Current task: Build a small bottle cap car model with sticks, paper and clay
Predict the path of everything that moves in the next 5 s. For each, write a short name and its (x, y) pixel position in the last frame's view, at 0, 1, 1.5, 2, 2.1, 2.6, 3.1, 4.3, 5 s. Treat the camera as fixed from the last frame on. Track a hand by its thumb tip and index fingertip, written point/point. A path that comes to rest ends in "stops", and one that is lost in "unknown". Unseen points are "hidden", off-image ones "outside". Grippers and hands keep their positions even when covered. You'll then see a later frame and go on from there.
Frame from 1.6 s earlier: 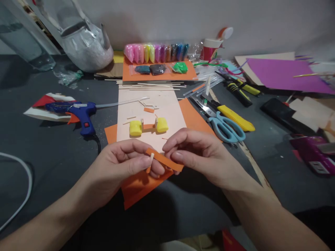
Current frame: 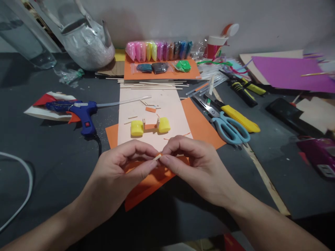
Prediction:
orange paper strip: (161, 155) (162, 154) (158, 160) (156, 159) (157, 159) (158, 164) (160, 180) (159, 187) (159, 186)
left hand: (161, 160)/(159, 157) (151, 145)/(159, 153) (159, 158)/(156, 161) (157, 160)/(154, 161) (156, 160)/(153, 163) (148, 158)/(153, 160) (156, 160)/(153, 163) (158, 164)/(154, 168) (158, 162)/(156, 167)
right hand: (159, 156)/(163, 164) (160, 153)/(162, 158) (157, 158)/(158, 164) (156, 159)/(156, 162) (156, 157)/(156, 161) (157, 154)/(155, 162) (153, 159)/(156, 161) (158, 173)/(154, 179) (159, 168)/(153, 176)

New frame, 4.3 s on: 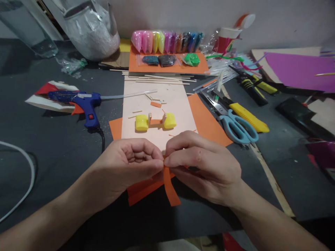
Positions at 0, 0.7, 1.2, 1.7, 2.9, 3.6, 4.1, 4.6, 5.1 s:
orange paper strip: (169, 184) (168, 183) (163, 182) (167, 179) (164, 155) (165, 152) stops
left hand: (166, 161)/(162, 164) (166, 158)/(163, 164) (168, 161)/(162, 165) (168, 163)/(160, 163) (166, 157)/(167, 163) (164, 156)/(162, 165) (160, 160)/(158, 169) (162, 158)/(161, 163) (158, 159)/(158, 164)
right hand: (167, 170)/(163, 176) (167, 165)/(162, 172) (164, 166)/(167, 165) (165, 162)/(166, 164) (166, 159)/(170, 161) (166, 157)/(170, 160) (165, 155)/(171, 157) (165, 158)/(169, 159) (163, 155)/(169, 157)

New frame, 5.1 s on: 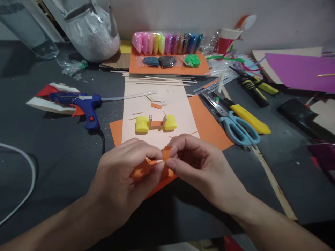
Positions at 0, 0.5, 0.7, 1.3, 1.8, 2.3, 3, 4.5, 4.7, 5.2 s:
orange paper strip: (166, 154) (166, 155) (165, 155) (168, 156) (166, 162) (166, 163) (165, 161) (164, 156) (165, 158) (167, 159)
left hand: (159, 161)/(158, 167) (159, 160)/(162, 162) (159, 159)/(162, 161) (163, 160)/(165, 161) (160, 159)/(164, 165) (163, 161)/(163, 170) (163, 155)/(163, 166) (159, 161)/(161, 167) (159, 160)/(161, 165) (161, 159)/(164, 163)

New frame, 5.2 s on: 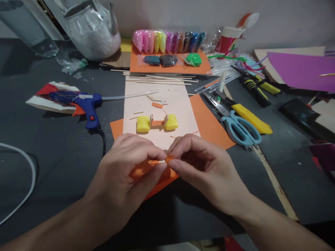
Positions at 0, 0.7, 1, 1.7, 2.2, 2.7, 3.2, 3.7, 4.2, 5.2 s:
left hand: (162, 160)/(166, 163) (163, 158)/(170, 168) (161, 158)/(166, 166) (163, 158)/(166, 169) (162, 160)/(168, 170) (157, 160)/(165, 171) (162, 161)/(166, 168) (167, 161)/(170, 157) (162, 160)/(165, 164) (163, 162)/(168, 165)
right hand: (165, 160)/(174, 162) (167, 161)/(172, 163) (167, 158)/(171, 162) (171, 164)/(171, 167) (169, 159)/(173, 162) (164, 163)/(175, 163) (168, 156)/(177, 163) (167, 155)/(176, 161) (168, 160)/(171, 162) (172, 167)/(174, 171)

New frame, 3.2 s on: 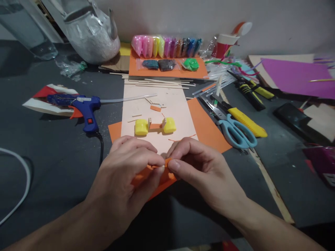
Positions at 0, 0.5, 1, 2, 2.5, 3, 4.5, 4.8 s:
orange paper strip: (168, 163) (169, 160) (166, 162) (168, 167) (177, 168) (170, 173) (162, 161) (163, 160)
short wooden stick with orange wrapped end: (161, 166) (163, 163) (159, 164) (160, 167) (169, 169) (163, 173) (159, 161) (159, 160)
left hand: (159, 165)/(164, 172) (164, 165)/(167, 161) (160, 164)/(162, 168) (160, 166)/(165, 169) (148, 152)/(164, 159) (164, 163)/(169, 174) (160, 159)/(161, 164) (160, 157)/(162, 162)
right hand: (165, 161)/(175, 167) (164, 159)/(173, 165) (165, 164)/(168, 166) (169, 172)/(171, 175) (176, 171)/(176, 173) (173, 176)/(167, 179) (164, 170)/(171, 167) (168, 160)/(169, 169)

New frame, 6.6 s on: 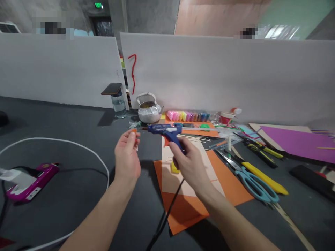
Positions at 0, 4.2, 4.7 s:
orange paper strip: (135, 130) (167, 154) (167, 153)
blue hot glue gun: (169, 132) (218, 182) (217, 182)
left hand: (136, 129)/(134, 132) (169, 153)/(167, 153) (168, 151)/(166, 153)
right hand: (170, 139)/(170, 143) (199, 182)/(192, 173) (199, 180)/(194, 177)

